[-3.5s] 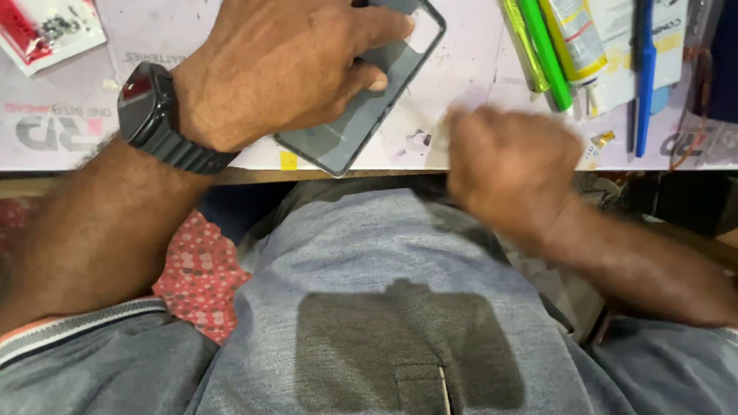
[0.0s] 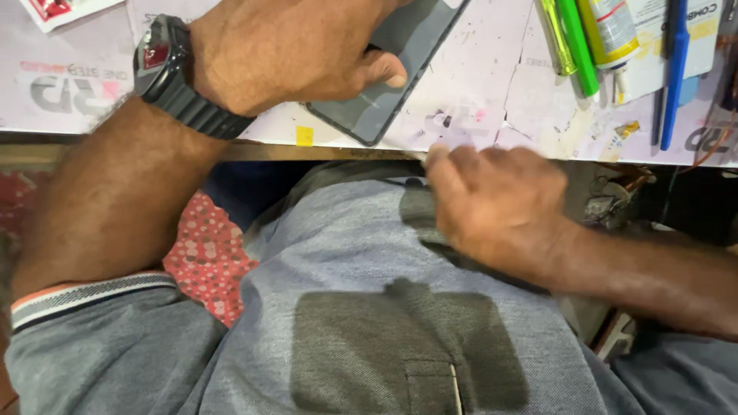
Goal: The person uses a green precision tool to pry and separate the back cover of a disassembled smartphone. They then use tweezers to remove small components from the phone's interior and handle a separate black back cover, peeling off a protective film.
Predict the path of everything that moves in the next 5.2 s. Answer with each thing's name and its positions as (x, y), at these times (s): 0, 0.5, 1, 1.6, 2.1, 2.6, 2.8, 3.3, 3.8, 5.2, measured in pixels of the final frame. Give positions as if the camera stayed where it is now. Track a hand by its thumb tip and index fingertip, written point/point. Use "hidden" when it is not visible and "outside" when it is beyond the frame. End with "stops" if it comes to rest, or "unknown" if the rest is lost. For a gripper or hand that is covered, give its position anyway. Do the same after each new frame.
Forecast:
black phone back cover: (390, 52) (390, 48) (391, 44) (398, 45) (395, 45) (395, 46) (396, 46) (398, 46) (404, 48) (411, 47)
metal tweezers: hidden (441, 125) (443, 115) (425, 126) (421, 128) hidden hidden hidden (445, 94) (445, 108)
right hand: (449, 160)/(446, 139) (459, 153)/(460, 140) (467, 115)/(450, 100) (436, 126)/(445, 121) (432, 129)/(445, 124) (432, 124)/(443, 120) (434, 124)/(444, 119) (434, 124)/(443, 117) (445, 115)/(464, 121) (449, 110)/(460, 108)

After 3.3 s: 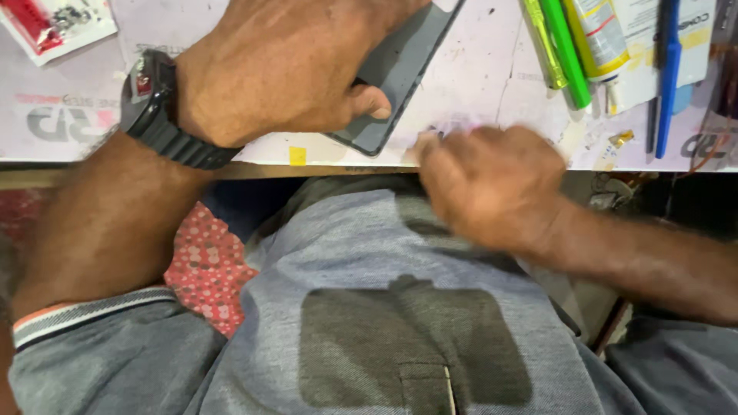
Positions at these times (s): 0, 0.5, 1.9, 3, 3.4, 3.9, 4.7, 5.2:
metal tweezers: hidden (439, 106) (440, 117) (429, 132) (425, 136) (438, 113) (467, 79) (460, 103)
left hand: (383, 112)/(418, 1) (383, 117)/outside (386, 114)/outside (383, 120)/outside (381, 122)/outside (380, 122)/outside (377, 125)/outside (377, 127)/(428, 1)
right hand: (424, 137)/(433, 130) (437, 127)/(456, 132) (440, 122)/(451, 120) (441, 130)/(451, 129) (452, 133)/(459, 141) (437, 133)/(448, 131) (466, 100)/(477, 96) (461, 100)/(472, 95)

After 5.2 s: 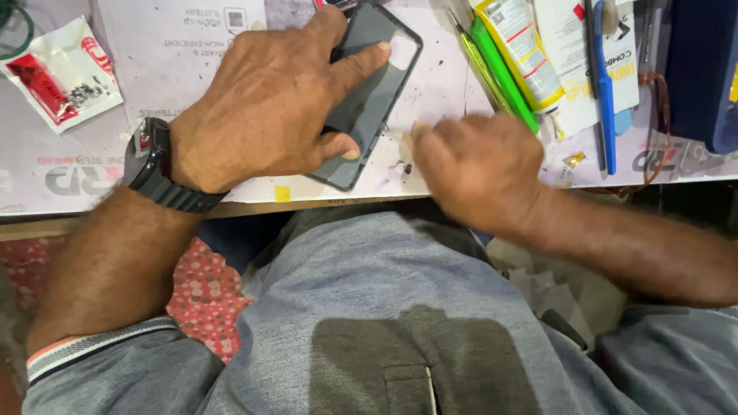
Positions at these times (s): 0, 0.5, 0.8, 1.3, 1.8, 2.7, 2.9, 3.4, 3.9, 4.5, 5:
black phone back cover: (357, 96) (354, 96) (355, 96) (359, 98) (366, 78) (355, 34) (312, 39) (195, 56) (323, 84) (298, 74) (326, 100)
metal tweezers: (406, 134) (405, 138) (405, 140) (404, 144) (479, 72) (448, 87) (448, 87) (448, 87) (430, 90) (397, 85) (392, 127)
left hand: (348, 156)/(379, 48) (347, 155)/(378, 46) (348, 156)/(380, 49) (344, 155)/(377, 49) (356, 107)/(387, 27) (340, 42)/outside (301, 38)/outside (78, 8)/(79, 29) (301, 70)/(265, 39) (276, 74)/(218, 40) (287, 88)/(303, 68)
right hand: (419, 128)/(427, 123) (423, 126)/(433, 128) (425, 135)/(434, 135) (425, 134)/(435, 139) (461, 101)/(488, 53) (384, 137)/(387, 129) (383, 166)/(387, 154) (464, 79)/(472, 74) (452, 78)/(459, 71) (391, 106)/(392, 84) (422, 121)/(419, 100)

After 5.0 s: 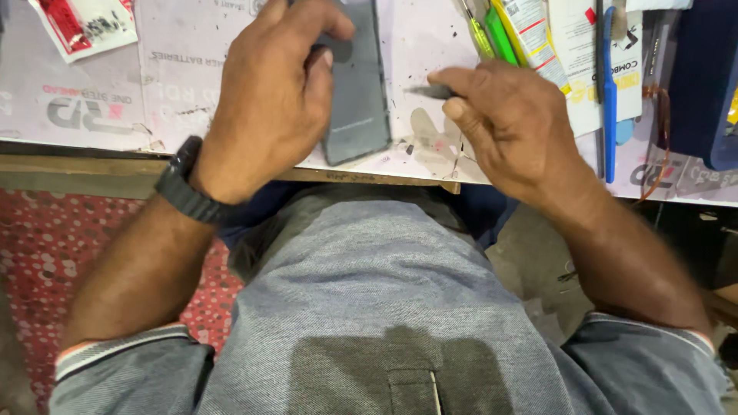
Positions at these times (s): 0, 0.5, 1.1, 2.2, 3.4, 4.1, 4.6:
black phone back cover: (352, 75) (351, 63) (341, 73) (306, 120) (388, 88) (373, 84) (375, 85)
metal tweezers: (438, 92) (398, 80) (367, 61) outside (429, 75) (441, 80) (431, 62)
left hand: (314, 59)/(333, 38) (362, 88)/(366, 13) (354, 96)/(362, 9) (312, 134)/(332, 58) (406, 90)/(420, 33) (399, 89)/(405, 41) (399, 97)/(417, 43)
right hand: (444, 106)/(444, 85) (426, 91)/(426, 83) (418, 96)/(412, 87) outside (476, 92)/(466, 80) (455, 102)/(449, 93) (453, 101)/(458, 93)

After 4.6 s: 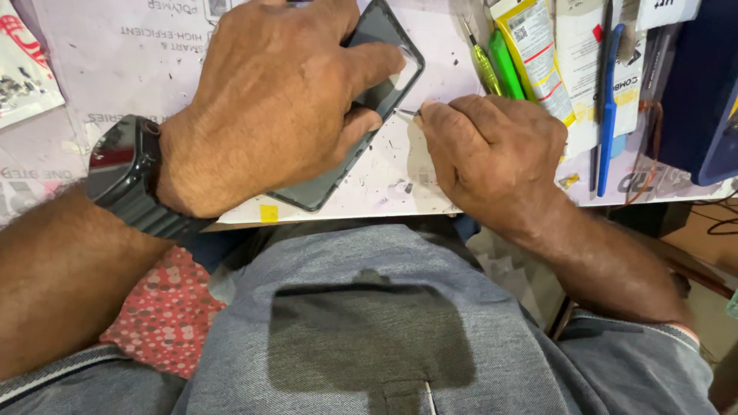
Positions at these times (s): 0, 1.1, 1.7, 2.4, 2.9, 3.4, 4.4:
metal tweezers: (415, 114) (408, 122) (418, 108) hidden hidden (405, 126) hidden
right hand: (432, 120)/(437, 113) (425, 123)/(428, 117) (432, 113)/(441, 111) (427, 117)/(440, 128) (420, 126)/(419, 117) (432, 109)/(448, 129) (443, 106)/(455, 113)

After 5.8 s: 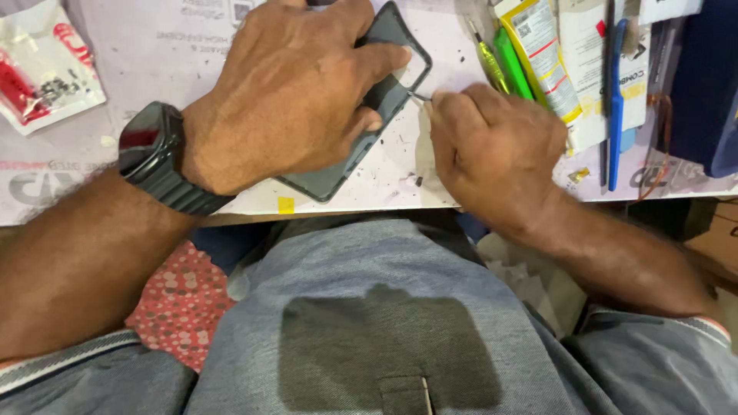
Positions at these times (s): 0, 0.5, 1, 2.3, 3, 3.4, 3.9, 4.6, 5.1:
metal tweezers: (426, 100) (407, 132) (426, 101) (410, 126) (398, 138) (392, 145) (408, 126) (404, 129) (388, 155)
left hand: (378, 124)/(402, 56) (379, 118)/(404, 54) (376, 123)/(399, 56) (380, 114)/(408, 56) (379, 106)/(402, 47) (372, 110)/(399, 48) (377, 110)/(404, 34) (375, 110)/(403, 33) (373, 115)/(402, 40)
right hand: (420, 126)/(438, 143) (423, 127)/(444, 146) (436, 121)/(443, 119) (407, 149)/(426, 169) (400, 156)/(415, 166) (403, 156)/(410, 147) (428, 141)/(423, 122) (413, 148)/(415, 138) (418, 153)/(410, 134)

